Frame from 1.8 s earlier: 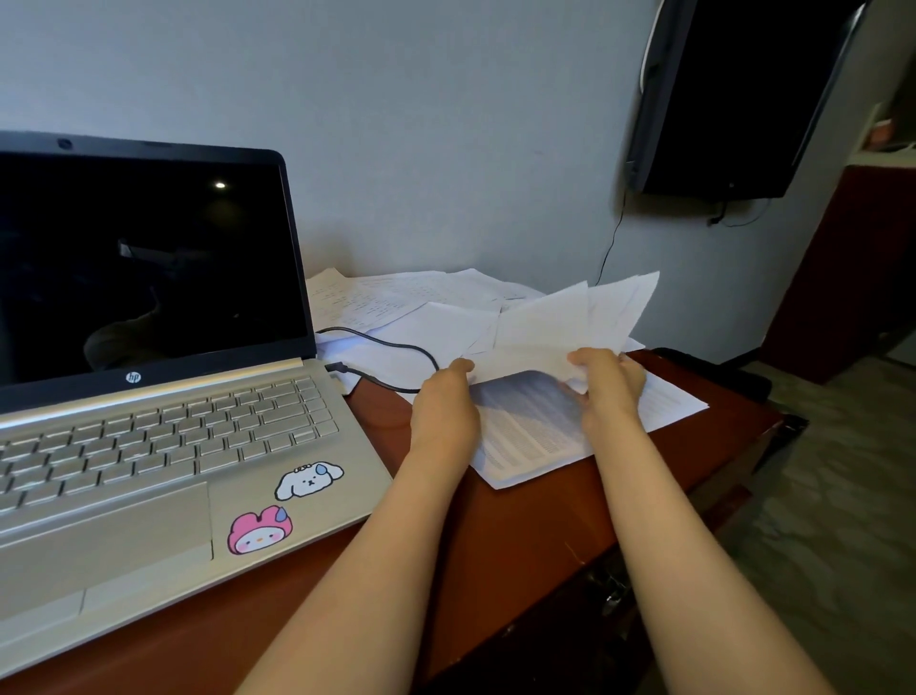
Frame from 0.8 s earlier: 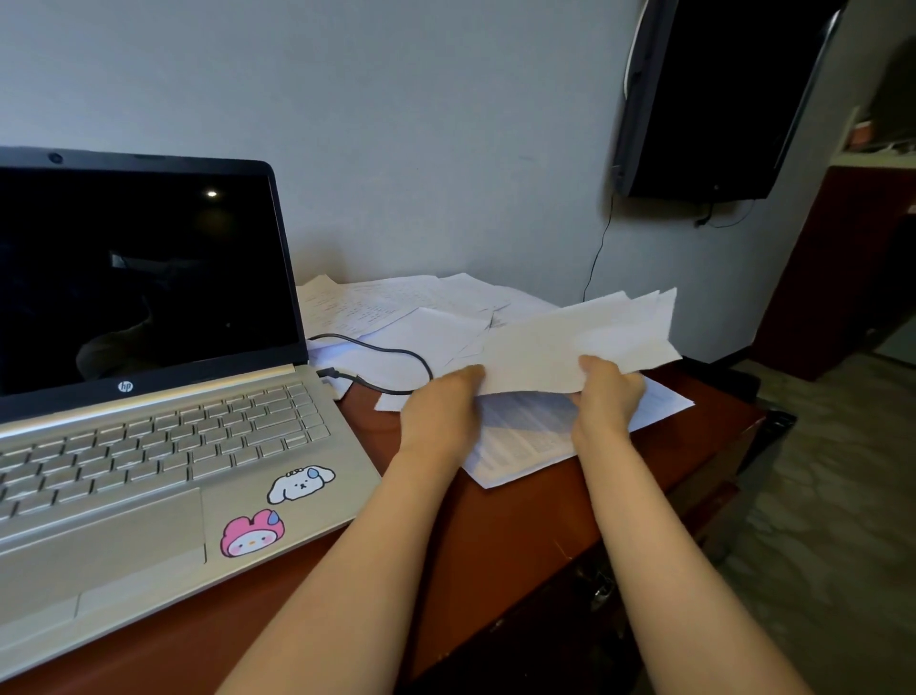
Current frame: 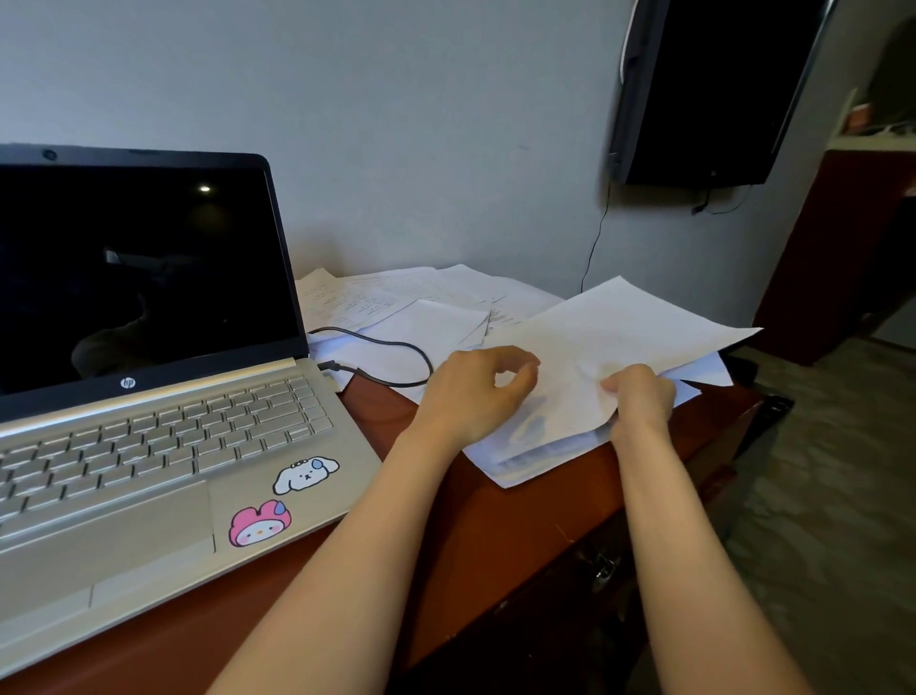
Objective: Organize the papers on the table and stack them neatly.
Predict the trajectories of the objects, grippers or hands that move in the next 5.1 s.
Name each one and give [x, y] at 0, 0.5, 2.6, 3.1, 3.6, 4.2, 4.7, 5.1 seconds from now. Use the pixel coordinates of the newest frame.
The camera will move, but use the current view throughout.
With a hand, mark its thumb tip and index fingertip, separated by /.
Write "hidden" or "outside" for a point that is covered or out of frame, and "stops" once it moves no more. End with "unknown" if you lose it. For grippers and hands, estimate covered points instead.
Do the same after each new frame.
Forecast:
bundle of blank white papers: [601, 358] [603, 413] [563, 415] [619, 394] [684, 370] [550, 381] [484, 359] [530, 308]
left hand: [535, 359]/[543, 357] [455, 357]/[461, 339] [468, 393]/[475, 374] [477, 367]/[445, 352] [557, 384]/[553, 375] [423, 394]/[425, 379] [409, 367]/[412, 337] [410, 320]/[409, 290]
right hand: [610, 385]/[620, 377] [668, 422]/[653, 405] [593, 412]/[600, 401] unknown

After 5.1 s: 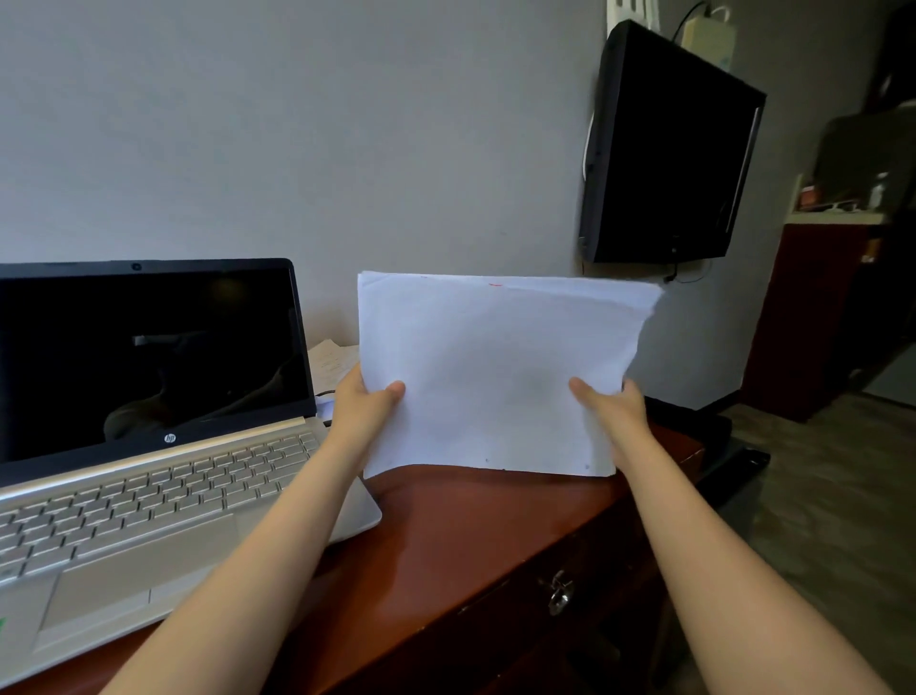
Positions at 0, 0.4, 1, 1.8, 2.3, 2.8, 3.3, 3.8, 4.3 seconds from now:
bundle of blank white papers: [494, 373] [505, 365] [500, 371] [489, 376] [477, 367] [411, 317] [206, 326] outside outside
left hand: [396, 384]/[397, 361] [412, 372]/[405, 356] [412, 337]/[400, 333] [414, 373]/[391, 362] [390, 397]/[377, 391] [261, 353]/[259, 349] [144, 373]/[120, 365] outside outside
right hand: [566, 380]/[608, 378] [610, 381]/[611, 371] [596, 362]/[600, 357] [580, 383]/[583, 374] [565, 405]/[568, 394] [493, 368]/[499, 361] [286, 385]/[286, 376] [34, 442]/[35, 433] outside

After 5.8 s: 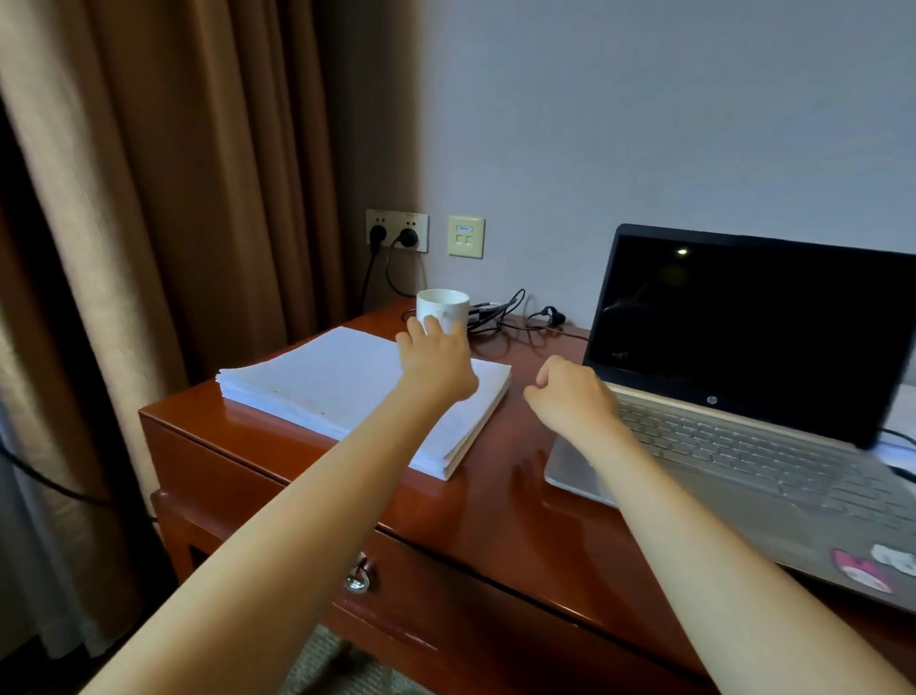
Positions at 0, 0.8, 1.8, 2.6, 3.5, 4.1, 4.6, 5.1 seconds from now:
left hand: [462, 368]/[451, 322] [783, 403]/[745, 353] outside outside outside outside outside outside
right hand: [535, 383]/[541, 378] [792, 409]/[826, 374] outside outside outside outside outside outside

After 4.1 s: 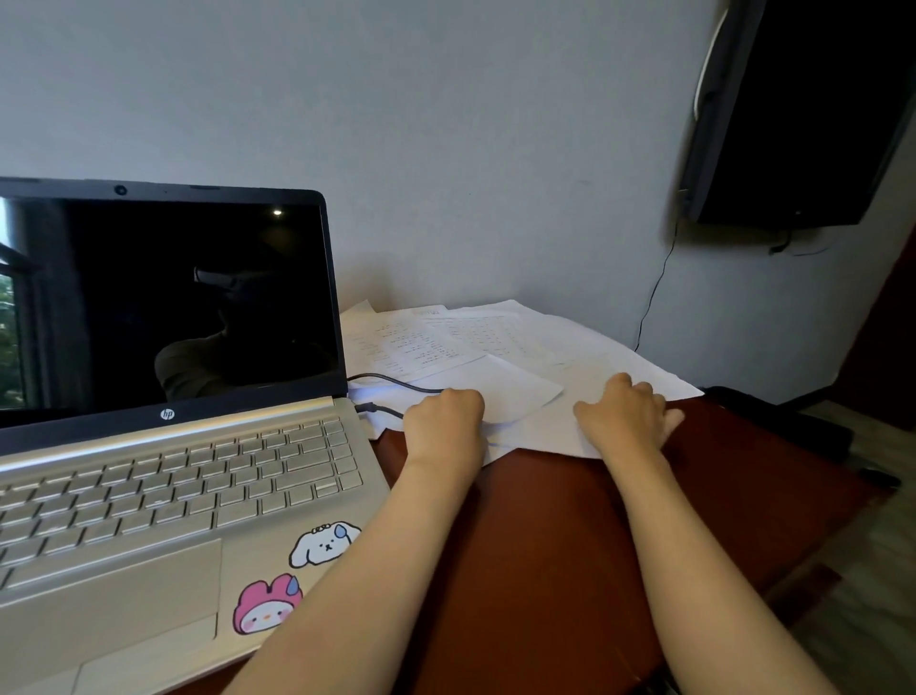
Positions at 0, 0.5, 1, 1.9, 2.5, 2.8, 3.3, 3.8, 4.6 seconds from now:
bundle of printed papers: [522, 390] [502, 390] [519, 393] [522, 381] [516, 382] [502, 369] [522, 337] [482, 305] [505, 320]
left hand: [450, 418]/[464, 405] [481, 401]/[471, 389] [459, 378]/[465, 370] [437, 344]/[444, 337] [442, 407]/[455, 410] [431, 386]/[431, 390] [450, 360]/[465, 347] [433, 382]/[435, 354] [439, 369]/[443, 343]
right hand: [589, 398]/[611, 387] [515, 388]/[523, 383] [566, 379]/[568, 377] [577, 376]/[575, 376] [592, 383]/[594, 385] [583, 389]/[587, 388] [600, 328]/[575, 334] [571, 359]/[563, 369] [574, 365]/[581, 368]

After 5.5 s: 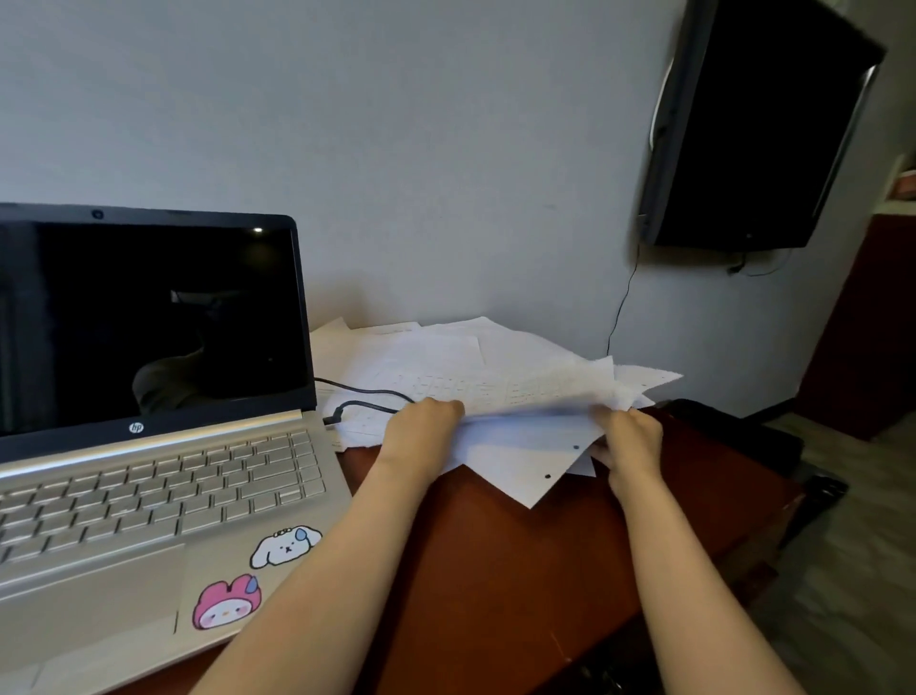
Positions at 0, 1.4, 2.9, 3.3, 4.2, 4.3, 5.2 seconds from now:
bundle of printed papers: [530, 408] [588, 369] [522, 377] [543, 355] [540, 364] [535, 379] [496, 333]
left hand: [426, 422]/[449, 402] [485, 397]/[475, 442] [384, 329]/[378, 319] [412, 320]/[404, 313] [418, 304]/[406, 301] [419, 327]/[409, 321] [383, 342]/[368, 330]
right hand: [591, 405]/[591, 401] [601, 408]/[607, 387] [662, 363]/[659, 358] [696, 328]/[677, 345] [639, 346]/[640, 333] [624, 367]/[630, 351] [597, 375]/[598, 356]

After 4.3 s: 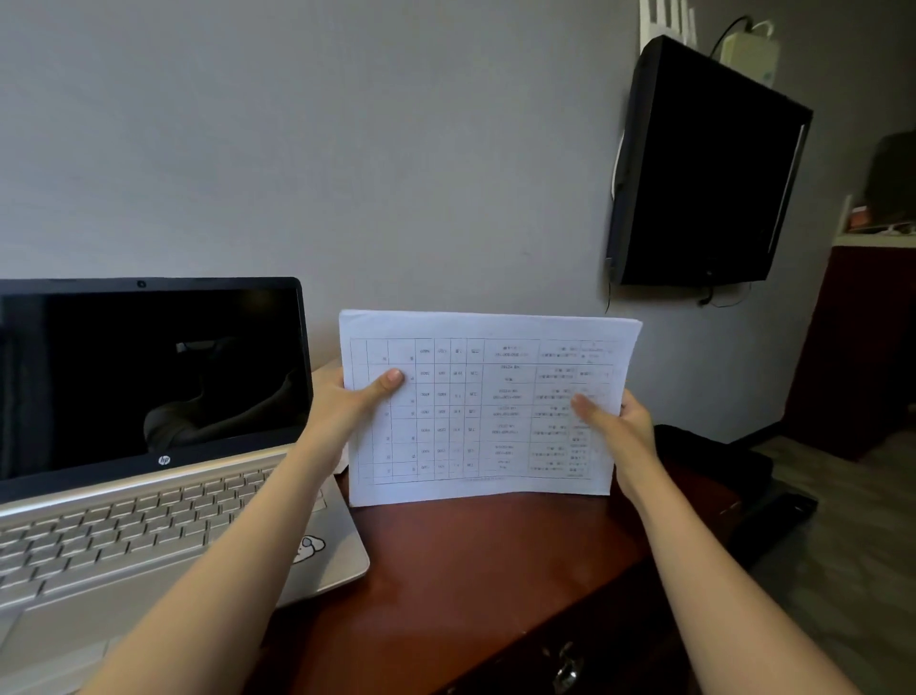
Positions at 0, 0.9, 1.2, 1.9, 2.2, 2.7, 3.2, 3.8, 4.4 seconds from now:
bundle of printed papers: [487, 407] [462, 371] [420, 346] [139, 314] outside outside outside outside outside
left hand: [401, 368]/[394, 364] [373, 382]/[361, 372] [278, 356]/[283, 358] [36, 372]/[7, 359] outside outside unknown
right hand: [573, 396]/[579, 382] [552, 403]/[555, 387] [498, 391]/[504, 376] [223, 378]/[234, 365] [69, 401]/[81, 379] outside outside outside outside

